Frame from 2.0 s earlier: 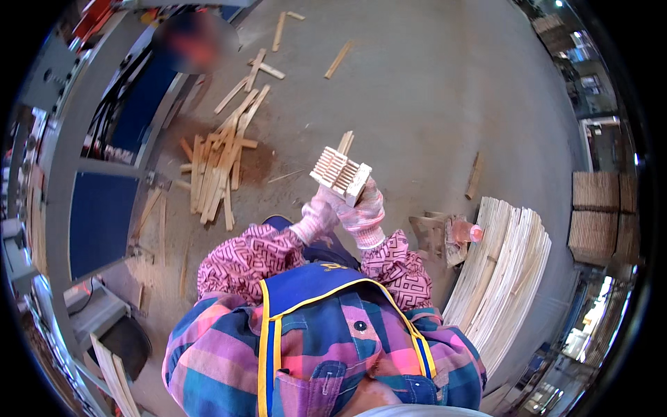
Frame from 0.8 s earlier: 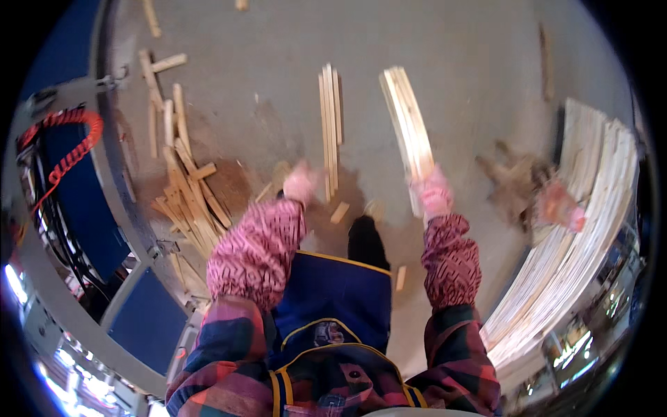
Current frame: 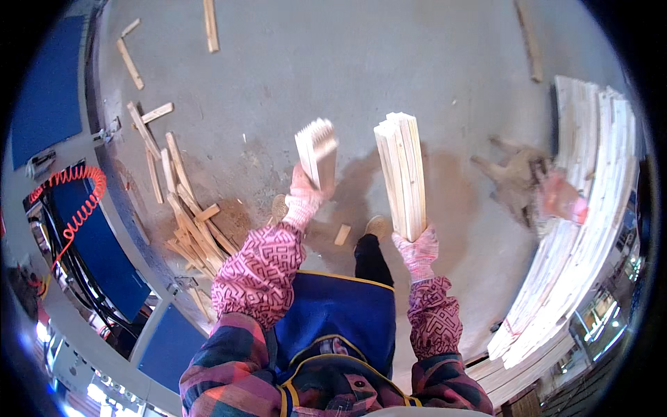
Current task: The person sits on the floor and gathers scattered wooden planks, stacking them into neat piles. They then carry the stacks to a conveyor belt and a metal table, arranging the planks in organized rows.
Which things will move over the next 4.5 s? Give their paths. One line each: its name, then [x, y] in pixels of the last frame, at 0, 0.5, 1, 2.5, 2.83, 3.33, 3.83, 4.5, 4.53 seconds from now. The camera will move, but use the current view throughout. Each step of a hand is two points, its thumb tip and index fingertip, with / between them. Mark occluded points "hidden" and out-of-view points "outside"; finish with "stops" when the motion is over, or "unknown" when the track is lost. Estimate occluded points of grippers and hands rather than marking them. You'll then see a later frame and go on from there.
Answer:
bundle of finger-jointed wooden strips: [402, 177] [556, 119] hidden hidden hidden hidden hidden hidden hidden
bundle of finger-jointed wooden strips: [318, 156] [285, 66] hidden hidden hidden hidden hidden hidden hidden
left hand: [330, 179]/[313, 161] [174, 62]/[246, 35] unknown
right hand: [396, 235]/[422, 218] [500, 233]/[558, 199] unknown

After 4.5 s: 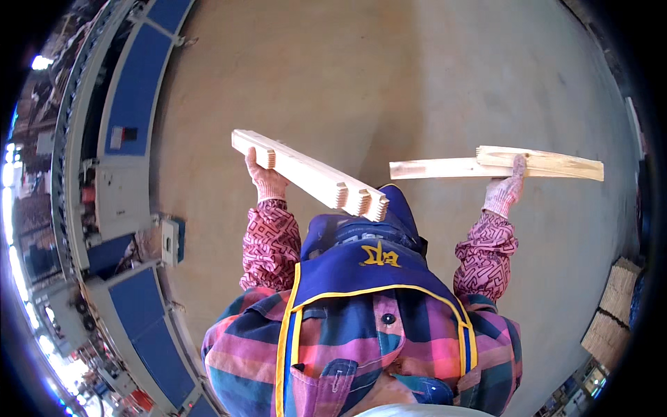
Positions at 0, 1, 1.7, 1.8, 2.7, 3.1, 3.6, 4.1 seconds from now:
bundle of finger-jointed wooden strips: [502, 165] [495, 203] [483, 217] [483, 220] [468, 269] [453, 317] [548, 134] [546, 16]
bundle of finger-jointed wooden strips: [308, 175] [334, 164] [324, 163] [340, 163] [332, 187] [322, 179] [399, 39] outside
left hand: [249, 150]/[263, 143] [274, 138]/[286, 137] [272, 136]/[281, 134] [280, 134]/[290, 133] [304, 159]/[308, 151] [312, 182]/[300, 141] [411, 47]/[395, 23] [518, 26]/[488, 10]
right hand: [518, 158]/[517, 159] [512, 197]/[499, 182] [515, 190]/[495, 182] [515, 200]/[495, 192] [514, 270]/[500, 254] [481, 328]/[474, 308] [516, 165]/[539, 173] [536, 41]/[556, 58]

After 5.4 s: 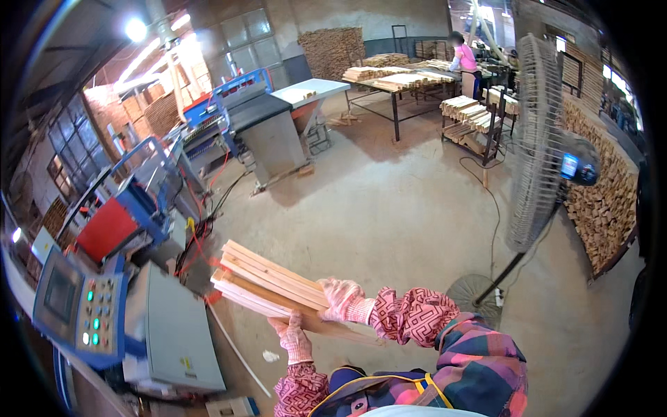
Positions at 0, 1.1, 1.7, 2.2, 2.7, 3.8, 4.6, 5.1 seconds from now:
bundle of finger-jointed wooden strips: [292, 284] [296, 260] [279, 275] [262, 277] [275, 289] [276, 315] hidden hidden
bundle of finger-jointed wooden strips: [276, 302] [264, 276] [261, 291] [249, 281] [267, 288] [266, 320] hidden hidden
small batch of pale wooden strips: hidden [333, 296] [333, 296] [333, 296] [411, 268] [304, 308] hidden hidden
left hand: [299, 312]/[273, 306] [284, 285]/[255, 266] [261, 282]/[256, 273] [250, 278]/[237, 270] [287, 281]/[273, 271] [352, 342]/[344, 335] [547, 333]/[553, 328] [569, 274]/[566, 268]
right hand: [323, 313]/[327, 284] [299, 302]/[320, 274] [271, 286]/[277, 272] [259, 295]/[267, 285] [419, 255]/[433, 244] [320, 310]/[322, 302] [516, 343]/[518, 338] [558, 290]/[558, 288]

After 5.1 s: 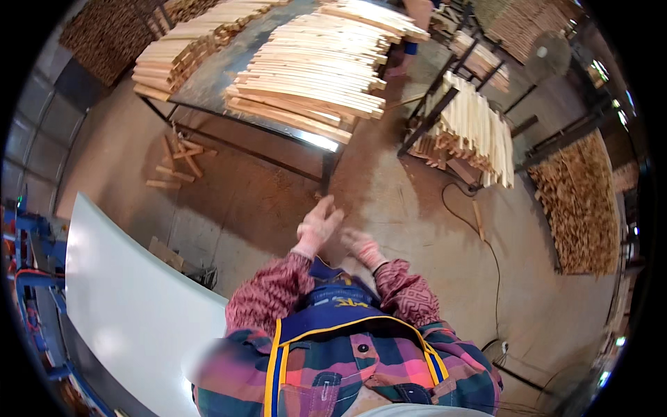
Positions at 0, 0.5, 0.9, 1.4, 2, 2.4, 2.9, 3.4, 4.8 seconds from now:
wide stack of pale wooden strips: [302, 96] [302, 96] [307, 104] [298, 117] [295, 114] [293, 115] [308, 112] [354, 161] [246, 212]
left hand: [339, 215]/[329, 202] [304, 122]/[289, 132] [303, 126]/[290, 132] [283, 140]/[270, 142] [274, 146]/[268, 150] [276, 157]/[268, 160] [289, 121]/[287, 126] [303, 173]/[297, 173] [290, 289]/[270, 291]
right hand: [342, 241]/[344, 231] [394, 104]/[398, 103] [364, 77]/[372, 89] [378, 97]/[380, 102] [308, 63]/[307, 63] [301, 62]/[296, 57] [337, 89]/[332, 86] [389, 136]/[376, 137] [286, 154]/[277, 164]

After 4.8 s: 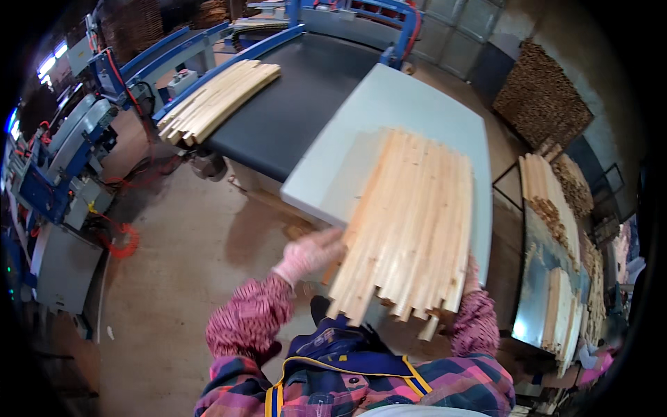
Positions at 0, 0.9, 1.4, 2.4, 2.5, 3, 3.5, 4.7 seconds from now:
wide stack of pale wooden strips: [406, 224] [283, 140] [269, 132] [403, 197] [405, 195] [403, 199] [404, 200] [410, 202]
single wooden strip: hidden hidden hidden [335, 166] [323, 139] [329, 134] [338, 152] hidden
left hand: [346, 246]/[342, 228] [196, 135]/[197, 133] [236, 127]/[238, 126] [340, 171]/[330, 157] [328, 153]/[319, 131] [331, 151]/[329, 130] [350, 148]/[344, 144] [186, 89]/[183, 81]
right hand: [467, 253]/[454, 249] [327, 152]/[341, 152] [312, 141]/[335, 140] [431, 213]/[450, 213] [434, 213]/[451, 212] [434, 213]/[449, 210] [436, 212]/[451, 209] [439, 222]/[460, 229]

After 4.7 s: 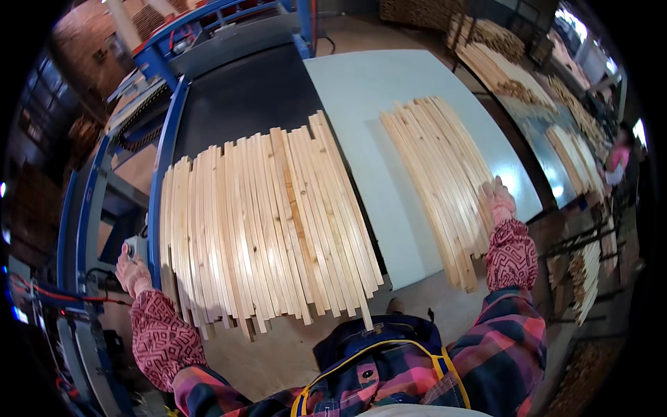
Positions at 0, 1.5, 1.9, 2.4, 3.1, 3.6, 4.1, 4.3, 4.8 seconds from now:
wide stack of pale wooden strips: [443, 182] hidden hidden hidden hidden [436, 265] stops
wide stack of pale wooden strips: [568, 158] [568, 158] [568, 158] [568, 158] [556, 180] [568, 214] [557, 228] [552, 289] outside
left hand: [138, 256]/[125, 249] [583, 250]/[578, 240] [575, 216]/[570, 210] [569, 179]/[565, 178] [564, 169]/[556, 168] [581, 211]/[573, 213] [597, 284]/[585, 277] [581, 345]/[569, 345] unknown
right hand: [483, 187]/[497, 178] [575, 268]/[573, 265] [594, 235]/[594, 233] [598, 193]/[597, 197] [583, 173]/[581, 171] [597, 204]/[590, 203] [595, 231]/[587, 223] [597, 263]/[586, 252] [517, 410]/outside

